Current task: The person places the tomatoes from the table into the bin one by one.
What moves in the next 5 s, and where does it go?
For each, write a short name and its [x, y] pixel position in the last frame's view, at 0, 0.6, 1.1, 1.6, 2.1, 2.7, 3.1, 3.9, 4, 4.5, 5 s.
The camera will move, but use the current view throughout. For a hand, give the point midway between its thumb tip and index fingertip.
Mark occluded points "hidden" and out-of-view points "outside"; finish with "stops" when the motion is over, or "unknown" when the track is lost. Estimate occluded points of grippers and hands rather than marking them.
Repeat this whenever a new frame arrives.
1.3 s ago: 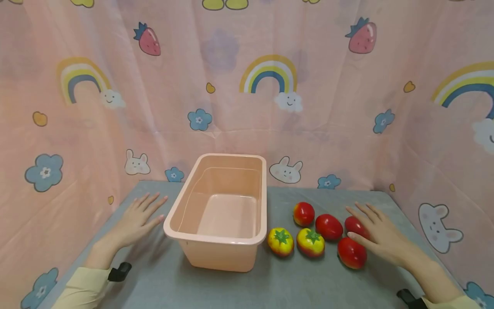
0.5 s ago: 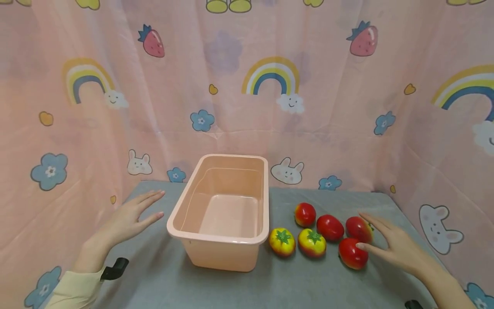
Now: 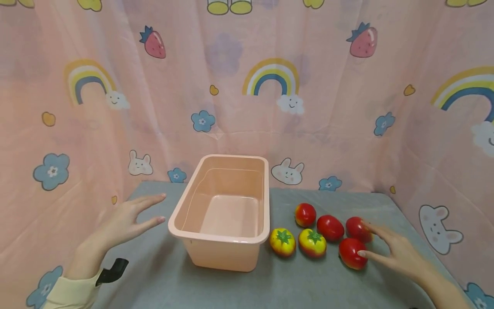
red and yellow toy tomato: [354, 254] [354, 254] [354, 254] [353, 253] [352, 253] [352, 252] [352, 250] [343, 235] [341, 233] [330, 222] [317, 212]
left hand: [173, 207] [178, 214] [181, 217] [184, 218] stops
right hand: [364, 236] [365, 244] [361, 247] [359, 249] [358, 249] [358, 249] [359, 247] [351, 232] [349, 230] [338, 220] [327, 209]

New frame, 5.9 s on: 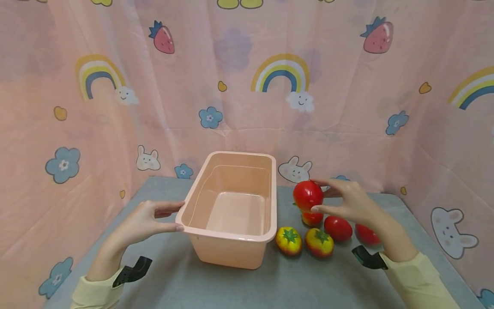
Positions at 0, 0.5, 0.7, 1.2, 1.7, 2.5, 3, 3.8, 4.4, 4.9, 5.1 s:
red and yellow toy tomato: [308, 196] [294, 188] [289, 185] [276, 181] [256, 198] [237, 227] stops
right hand: [317, 195] [305, 187] [300, 185] [288, 181] [277, 176] [298, 190] [310, 199] [325, 215] [331, 228] [333, 234] [333, 236]

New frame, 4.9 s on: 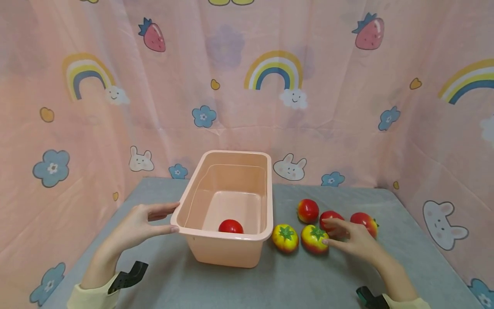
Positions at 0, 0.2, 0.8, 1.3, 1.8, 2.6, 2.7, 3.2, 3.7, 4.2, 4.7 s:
red and yellow toy tomato: [314, 239] [314, 239] [314, 239] [314, 239] [314, 239] [315, 236] [315, 235] [314, 229] [311, 222] [305, 214] [300, 207]
right hand: [328, 231] [328, 232] [324, 235] [322, 237] [322, 237] [323, 234] [322, 233] [321, 229] [318, 222] [314, 213] [309, 206]

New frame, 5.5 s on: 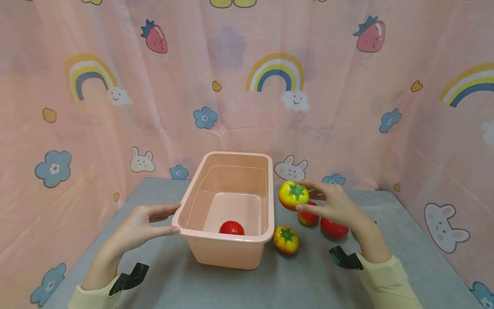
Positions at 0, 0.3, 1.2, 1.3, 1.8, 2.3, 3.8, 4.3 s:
red and yellow toy tomato: [293, 196] [292, 192] [275, 181] [274, 179] [263, 173] [226, 193] stops
right hand: [303, 196] [300, 192] [285, 181] [284, 180] [273, 175] [278, 176] [297, 208] [296, 221]

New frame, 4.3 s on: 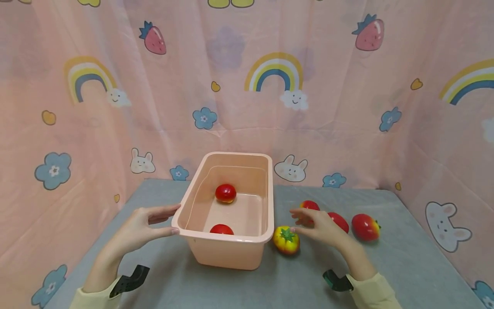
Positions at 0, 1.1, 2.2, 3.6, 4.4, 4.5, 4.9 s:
red and yellow toy tomato: [286, 240] [284, 241] [285, 241] [297, 227] [302, 214] [302, 213] [302, 208]
right hand: [295, 221] [290, 235] [290, 237] [302, 224] [307, 211] [308, 210] [307, 205]

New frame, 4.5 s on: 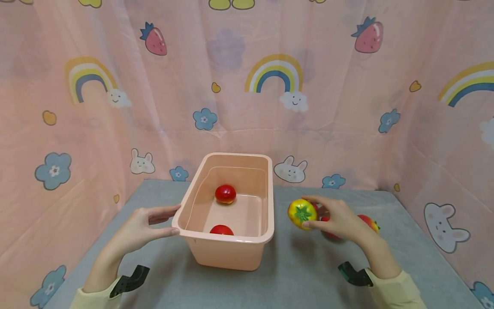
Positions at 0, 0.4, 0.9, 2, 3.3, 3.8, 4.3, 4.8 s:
red and yellow toy tomato: [303, 214] [302, 208] [298, 202] [288, 190] [252, 194] [249, 233] stops
right hand: [307, 210] [307, 205] [303, 200] [294, 187] [265, 177] [279, 180] [299, 182] [317, 182]

